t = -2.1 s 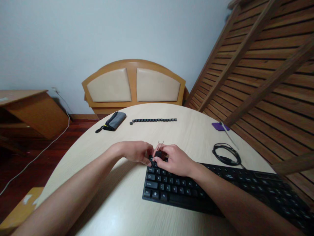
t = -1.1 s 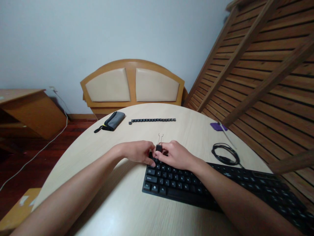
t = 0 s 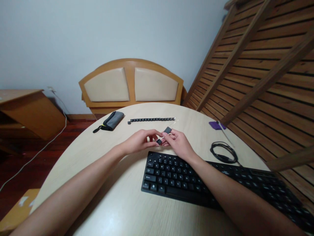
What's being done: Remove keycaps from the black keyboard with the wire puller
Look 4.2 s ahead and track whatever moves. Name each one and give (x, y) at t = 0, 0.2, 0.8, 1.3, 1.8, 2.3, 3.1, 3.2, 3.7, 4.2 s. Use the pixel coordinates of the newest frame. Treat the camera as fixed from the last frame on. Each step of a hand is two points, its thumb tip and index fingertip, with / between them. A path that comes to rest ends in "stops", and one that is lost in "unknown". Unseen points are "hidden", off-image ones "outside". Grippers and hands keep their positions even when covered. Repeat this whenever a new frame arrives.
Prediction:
wire keycap puller with black handle: (167, 130) (168, 131) (166, 132) (165, 134) (164, 134) (164, 134) (164, 142) (163, 142) (162, 146) (164, 148)
black keycap: (159, 142) (160, 141) (137, 120) (131, 123) stops
left hand: (159, 145)/(162, 139) (160, 144)/(163, 141) (138, 121)/(139, 119) (132, 123)/(133, 121) (132, 123)/(133, 121) (132, 123)/(133, 120) (154, 160)/(155, 155) (154, 162)/(156, 155) (153, 159)/(153, 155) (153, 159)/(155, 155)
right hand: (161, 133)/(161, 137) (162, 132)/(162, 137) (159, 134)/(160, 139) (158, 136)/(158, 140) (158, 136)/(158, 141) (157, 137)/(158, 142) (157, 145)/(157, 146) (157, 145)/(157, 147) (157, 150)/(157, 152) (159, 150)/(156, 151)

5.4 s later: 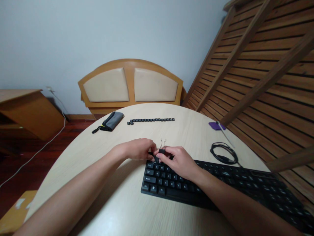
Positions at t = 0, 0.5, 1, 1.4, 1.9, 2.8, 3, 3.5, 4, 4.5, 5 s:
wire keycap puller with black handle: (162, 151) (162, 153) (162, 152) (162, 149) (162, 148) (171, 138) (173, 137) stops
black keycap: hidden hidden hidden hidden hidden (163, 152) (163, 149) (164, 144) (165, 146) (166, 144) (166, 138)
left hand: (153, 160)/(154, 156) (152, 159)/(154, 156) (152, 160)/(155, 156) (153, 160)/(154, 156) (153, 160)/(154, 156) (164, 157)/(160, 153) (163, 152)/(161, 150) (163, 148)/(162, 144) (164, 148)/(165, 144) (164, 147)/(169, 145) (164, 140)/(168, 138)
right hand: (157, 154)/(156, 158) (157, 155)/(156, 159) (157, 155)/(158, 159) (159, 152)/(162, 160) (159, 151)/(159, 158) (165, 139)/(162, 144) (166, 138)/(163, 142) (168, 135)/(165, 140) (167, 136)/(165, 142) (168, 135)/(165, 139) (168, 137)/(165, 142)

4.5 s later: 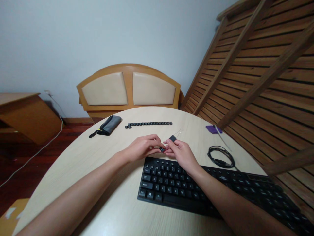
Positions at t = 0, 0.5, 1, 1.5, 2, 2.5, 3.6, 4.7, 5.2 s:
wire keycap puller with black handle: (173, 139) (171, 140) (170, 141) (169, 141) (169, 142) (169, 142) (166, 150) (166, 161) (166, 155)
black keycap: (162, 149) (162, 144) (135, 125) (132, 127) stops
left hand: (161, 151)/(166, 150) (161, 145)/(165, 143) (136, 127)/(137, 126) (133, 128)/(134, 125) (133, 127)/(134, 125) (132, 127)/(134, 125) (157, 168)/(159, 163) (153, 167)/(159, 164) (153, 167)/(157, 163)
right hand: (165, 139)/(162, 143) (165, 141)/(162, 146) (163, 141)/(161, 147) (162, 142)/(160, 148) (162, 142)/(160, 148) (163, 143)/(160, 148) (160, 150)/(159, 157) (161, 164)/(162, 170) (161, 158)/(162, 164)

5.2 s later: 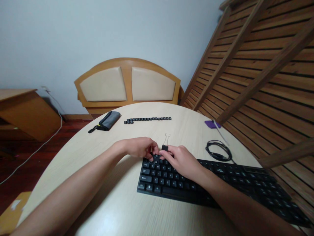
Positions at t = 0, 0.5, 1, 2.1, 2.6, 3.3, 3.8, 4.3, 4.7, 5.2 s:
wire keycap puller with black handle: (165, 148) (173, 139) (174, 137) (176, 136) (175, 137) (174, 138) (174, 138) (173, 138) (171, 141) (169, 146)
black keycap: hidden (162, 152) (162, 147) (154, 121) (135, 122) stops
left hand: (152, 161)/(156, 157) (159, 158)/(160, 154) (161, 150)/(163, 148) (154, 125)/(155, 122) (135, 123)/(136, 121) (135, 123)/(135, 121) (134, 123)/(135, 120) (138, 124)/(138, 119) (162, 153)/(162, 152) (156, 159)/(157, 158)
right hand: (160, 151)/(161, 158) (166, 140)/(163, 144) (167, 137)/(164, 142) (169, 135)/(165, 140) unknown

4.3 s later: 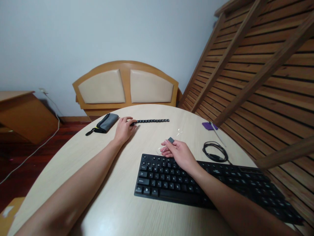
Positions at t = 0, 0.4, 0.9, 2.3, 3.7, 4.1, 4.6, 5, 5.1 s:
wire keycap puller with black handle: (171, 140) (169, 143) (167, 148) (166, 152) (177, 140) stops
black keycap: hidden hidden hidden hidden (165, 150) (165, 149) (166, 151) (161, 132) (149, 122)
left hand: (136, 126)/(136, 122) (159, 155)/(160, 154) (154, 161)/(154, 160) (153, 161)/(155, 159) (165, 154)/(167, 148) (166, 153)/(169, 151) (167, 155)/(170, 153) (161, 134)/(163, 132) (150, 124)/(150, 122)
right hand: (163, 139)/(161, 145) (163, 144)/(160, 150) (162, 150)/(162, 159) (161, 155)/(164, 164) (170, 140)/(165, 145) stops

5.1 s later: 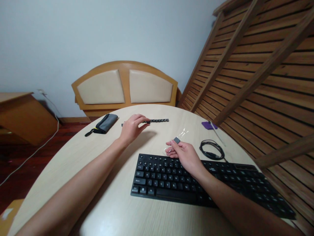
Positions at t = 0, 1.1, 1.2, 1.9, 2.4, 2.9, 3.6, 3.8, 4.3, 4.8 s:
wire keycap puller with black handle: (177, 140) (175, 141) (175, 141) (175, 141) (174, 145) (174, 148) (171, 152) (172, 152) (169, 155) (171, 150)
black keycap: (148, 122) (134, 124) stops
left hand: (149, 125)/(150, 122) (135, 125)/(136, 123) (135, 124)/(136, 123) (141, 128)/(142, 126) (159, 163)/(159, 160) stops
right hand: (169, 139)/(165, 145) (168, 141)/(164, 147) (168, 140)/(165, 147) (168, 140)/(164, 146) (166, 146)/(164, 150) (168, 149)/(165, 155) (165, 154)/(165, 162) (166, 154)/(165, 161) (164, 157)/(167, 166) (166, 153)/(166, 161)

